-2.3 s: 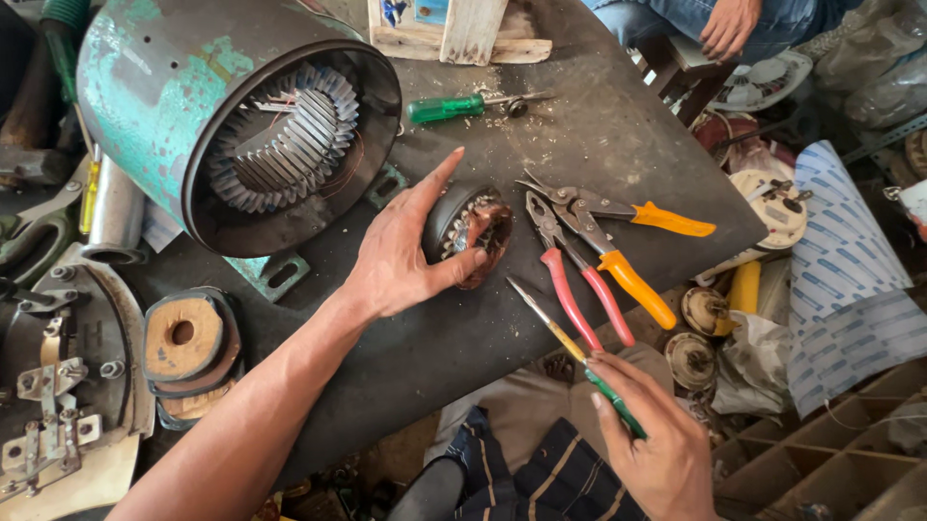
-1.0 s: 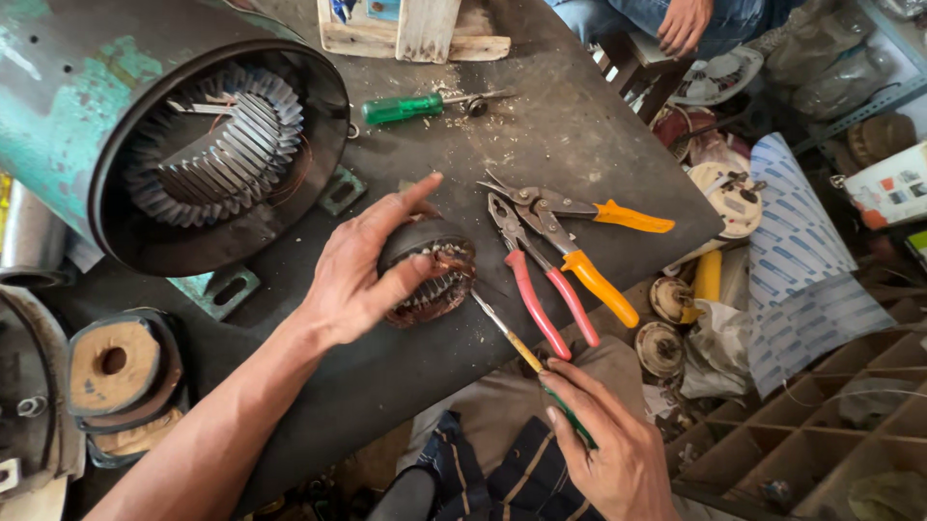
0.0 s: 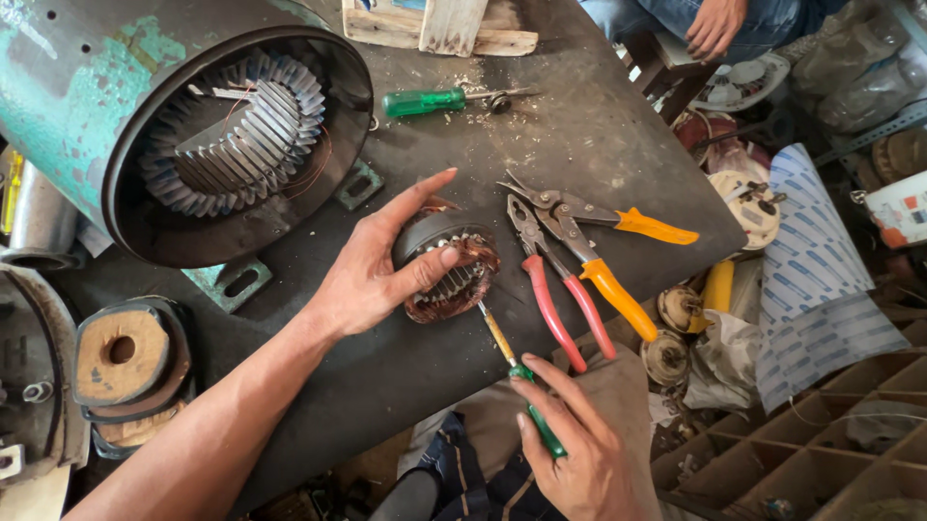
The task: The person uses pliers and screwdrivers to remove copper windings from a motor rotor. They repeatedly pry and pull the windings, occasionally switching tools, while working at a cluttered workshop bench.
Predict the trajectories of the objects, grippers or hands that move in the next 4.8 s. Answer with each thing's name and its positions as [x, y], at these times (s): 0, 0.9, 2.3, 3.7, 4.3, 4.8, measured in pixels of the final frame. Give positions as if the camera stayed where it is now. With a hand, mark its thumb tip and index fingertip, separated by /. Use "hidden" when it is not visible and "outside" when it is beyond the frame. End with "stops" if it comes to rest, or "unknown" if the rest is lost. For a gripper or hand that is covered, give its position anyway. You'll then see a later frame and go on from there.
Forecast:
small motor rotor with copper windings: [446, 266] [453, 271] [424, 279] [443, 273] stops
green screwdriver with yellow-sleeved shaft: [519, 372] [541, 404] [470, 263] stops
small yellow screwdriver: [13, 185] [13, 185] [13, 185] hidden hidden outside
left hand: [459, 258]/[451, 174] [448, 248]/[450, 186] [436, 254]/[436, 173] outside outside outside
right hand: [525, 417]/[518, 378] [549, 451]/[543, 405] [465, 321]/[490, 235] [444, 325]/[497, 232] [452, 332]/[501, 237] [455, 332]/[499, 236]

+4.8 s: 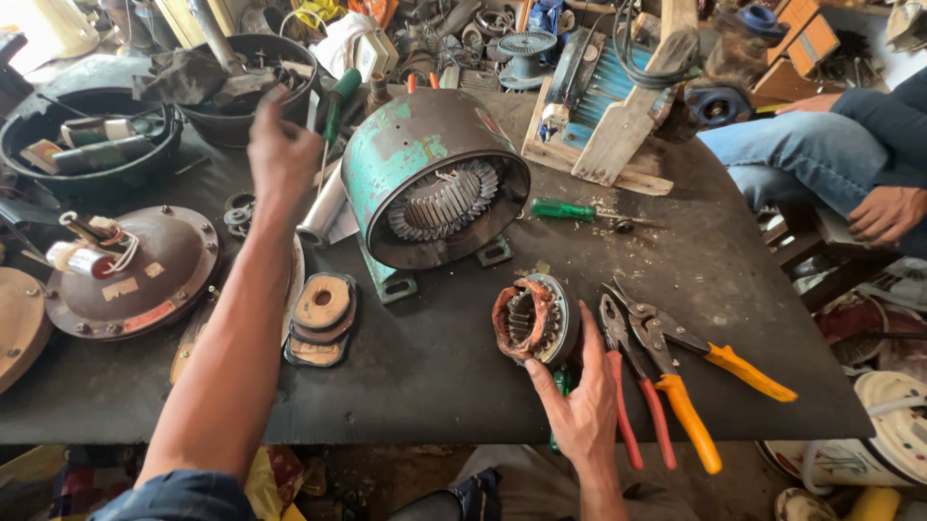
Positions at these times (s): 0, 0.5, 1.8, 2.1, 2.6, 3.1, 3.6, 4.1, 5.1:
small motor rotor with copper windings: [535, 320] [500, 310] [511, 315] [513, 326] [496, 322] [490, 323] stops
small yellow screwdriver: [320, 162] [458, 304] [593, 367] [583, 438] [583, 419] [574, 342] stops
left hand: [307, 121]/[285, 74] [472, 267]/[518, 255] [528, 301]/[567, 247] [534, 305]/[558, 268] [525, 299]/[552, 273] [518, 307]/[555, 276] [515, 298]/[547, 275] [510, 288]/[536, 274] [511, 281]/[529, 272]
right hand: [530, 362]/[584, 307] [474, 347]/[527, 285] [581, 370]/[585, 343] [576, 431]/[582, 402] [569, 413]/[571, 379] [507, 379]/[564, 320] [477, 358]/[538, 301] [478, 352]/[531, 295] [492, 344]/[532, 293]

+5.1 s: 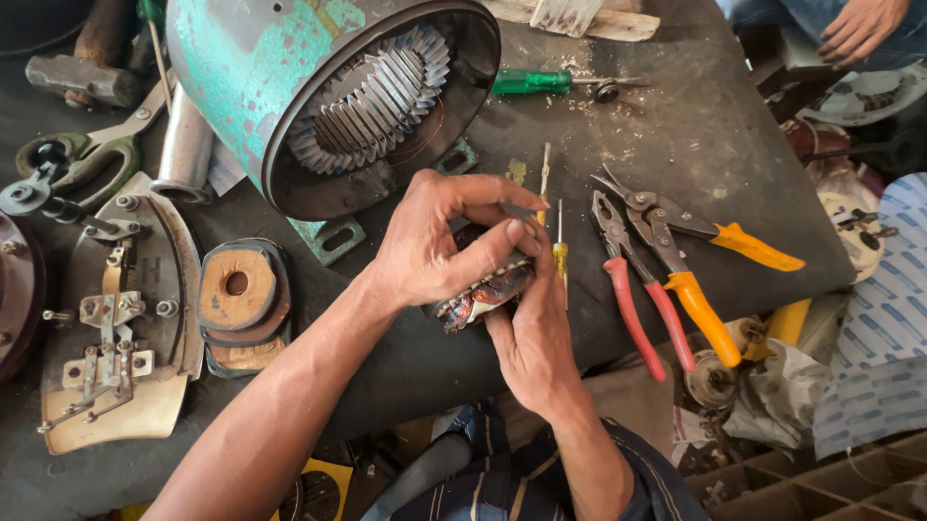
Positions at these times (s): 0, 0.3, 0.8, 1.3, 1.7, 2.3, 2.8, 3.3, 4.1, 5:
small motor rotor with copper windings: [482, 278] [478, 281] [487, 308] [480, 309] [474, 309] [476, 312] [476, 309] [474, 312] [477, 307] [478, 315]
red-handled pliers: [632, 275] [632, 275] [629, 270] [626, 345] [549, 392] [564, 406] [585, 407] [553, 393] [548, 382] [554, 425]
left hand: [516, 232]/[535, 206] [521, 227]/[539, 205] [539, 308]/[577, 258] [537, 287]/[565, 252] [534, 285]/[567, 249] [529, 283]/[562, 230] [530, 284]/[567, 221] [530, 291]/[567, 217] [529, 284]/[571, 211] [524, 304]/[570, 221]
right hand: [486, 298]/[531, 225] [487, 299]/[534, 220] [625, 333]/[647, 284] [619, 399]/[653, 340] [566, 439]/[588, 396] [563, 469]/[582, 414] [560, 451]/[590, 401] [542, 448]/[566, 392] [537, 448]/[557, 378] [551, 499]/[560, 410]

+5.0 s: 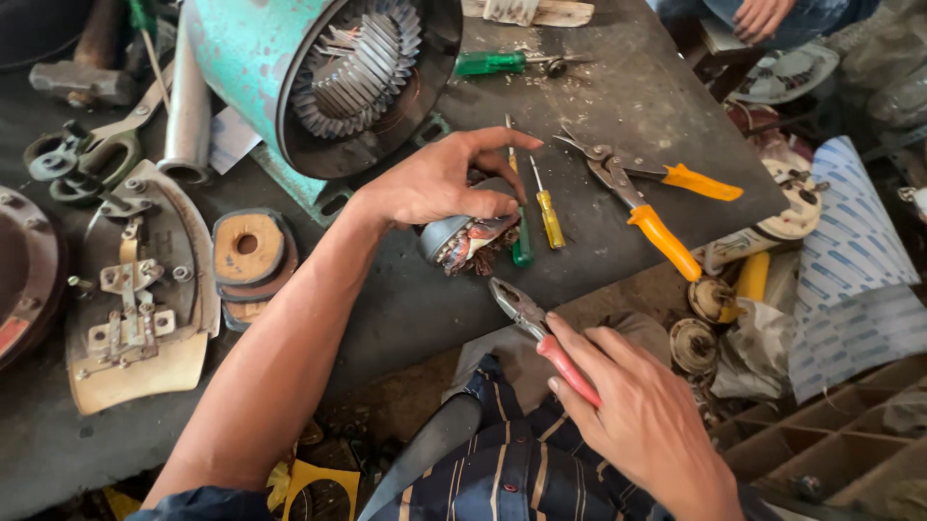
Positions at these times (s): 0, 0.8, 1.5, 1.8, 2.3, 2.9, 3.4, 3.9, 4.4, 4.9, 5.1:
small motor rotor with copper windings: [469, 234] [472, 232] [466, 214] [469, 218] [469, 216] [474, 217] [466, 212] [468, 210] [470, 213] [481, 229] [484, 225]
red-handled pliers: [547, 340] [543, 305] [524, 313] [521, 310] [508, 305] [495, 296] [532, 299] [525, 313] [617, 283] [565, 329] [552, 313]
left hand: [507, 213]/[537, 145] [513, 208]/[539, 142] [496, 165]/[506, 133] [500, 169]/[511, 134] [500, 161]/[510, 130] [507, 177]/[512, 130] [490, 167]/[508, 119] [499, 154]/[504, 124] [504, 150]/[476, 119] [514, 194]/[537, 151] [523, 188]/[538, 147]
right hand: [551, 382]/[549, 306] [541, 346]/[548, 279] [549, 357]/[522, 303] [541, 372]/[520, 316] [559, 379]/[484, 307] [535, 351]/[482, 292] [568, 355]/[537, 299] [566, 377]/[520, 332] [613, 340]/[609, 305] [585, 379]/[599, 317] [579, 360]/[581, 294]

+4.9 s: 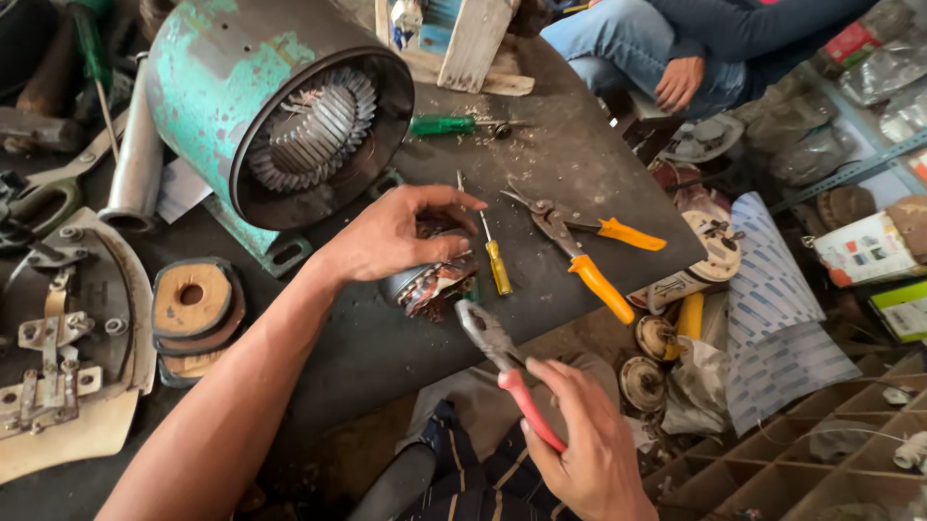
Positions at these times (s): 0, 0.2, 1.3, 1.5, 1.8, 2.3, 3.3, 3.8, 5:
small motor rotor with copper windings: [430, 279] [433, 275] [439, 271] [439, 271] [443, 273] [441, 272] [429, 274] [413, 276] [413, 263]
green screwdriver with yellow-sleeved shaft: [471, 282] [471, 282] [471, 282] [471, 282] [471, 282] [471, 282] [471, 282] [471, 282] [470, 235]
red-handled pliers: [510, 373] [498, 358] [505, 339] [507, 335] [497, 341] [510, 364] [570, 316] [531, 252] [537, 258]
left hand: [460, 248]/[481, 209] [468, 243]/[482, 205] [477, 240]/[477, 198] [478, 239]/[476, 197] [482, 243]/[480, 199] [478, 235]/[478, 197] [460, 250]/[487, 216] [443, 275]/[475, 236] [441, 243]/[466, 216]
right hand: [530, 422]/[540, 361] [523, 403]/[522, 340] [519, 392]/[516, 326] [519, 388]/[516, 325] [516, 397]/[507, 331] [525, 415]/[526, 348] [570, 368]/[588, 312] [530, 287]/[537, 240] [495, 273]/[504, 247]

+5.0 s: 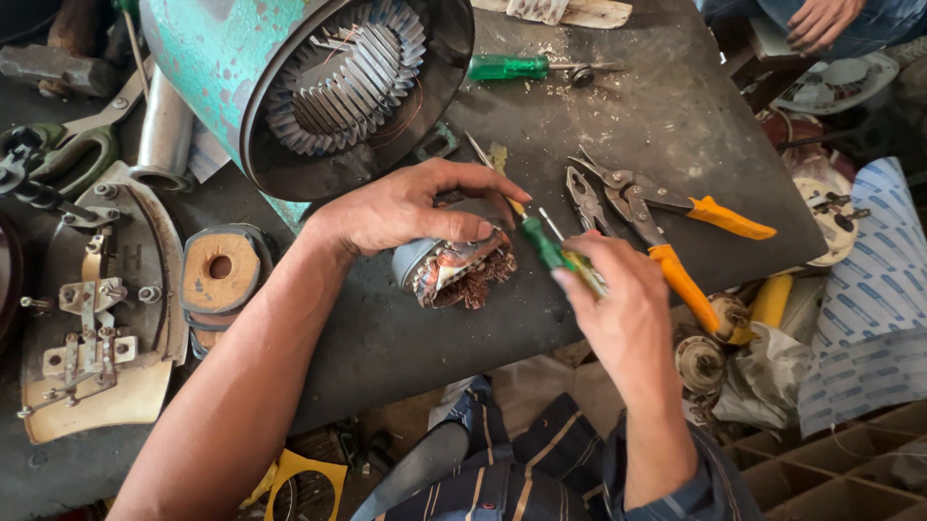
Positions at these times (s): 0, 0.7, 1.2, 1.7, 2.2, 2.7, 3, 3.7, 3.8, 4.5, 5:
small motor rotor with copper windings: [455, 260] [459, 275] [461, 281] [460, 283] [459, 283] [462, 279] [459, 271] [456, 261] [455, 261] [458, 274] [458, 265]
small yellow screwdriver: [572, 256] [480, 309] [482, 308] [482, 314] [479, 313] [481, 310] [482, 308] [485, 302] [480, 309] hidden hidden
left hand: [491, 241]/[526, 203] [508, 265]/[540, 222] [508, 272]/[538, 229] [512, 275]/[542, 232] [510, 276]/[540, 235] [503, 263]/[531, 225] [496, 240]/[519, 210] [485, 215]/[514, 190] [484, 222]/[514, 195] [495, 246]/[529, 206] [489, 229]/[520, 189]
right hand: [554, 271]/[569, 241] [495, 337]/[488, 309] [499, 339]/[493, 311] [496, 343]/[490, 318] [493, 344]/[489, 319] [485, 346]/[479, 321] [481, 342]/[475, 315] [500, 343]/[498, 313] [496, 341]/[493, 314] [492, 336]/[482, 308] [483, 343]/[477, 316]

